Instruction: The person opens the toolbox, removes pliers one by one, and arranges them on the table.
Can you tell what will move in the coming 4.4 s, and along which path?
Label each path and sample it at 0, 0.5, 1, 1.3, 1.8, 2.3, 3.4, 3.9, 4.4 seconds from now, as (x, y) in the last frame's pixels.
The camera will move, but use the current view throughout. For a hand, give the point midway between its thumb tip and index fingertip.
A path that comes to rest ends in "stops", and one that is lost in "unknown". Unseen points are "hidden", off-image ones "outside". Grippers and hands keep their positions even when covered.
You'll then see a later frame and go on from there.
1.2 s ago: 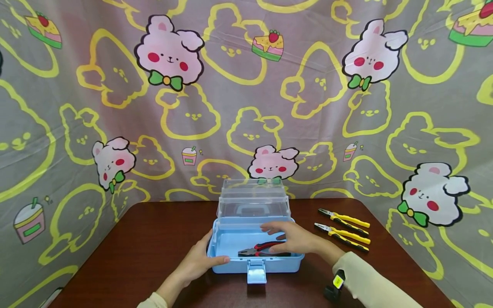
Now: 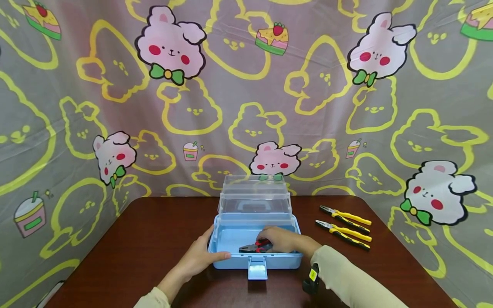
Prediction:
red and black pliers: (260, 247) (258, 247) (257, 247) (261, 243) (270, 241) (293, 236) (335, 242) (338, 249) (339, 250)
right hand: (261, 250) (258, 249) (259, 248) (261, 246) (270, 243) (294, 238) (335, 245) (339, 254) (339, 255)

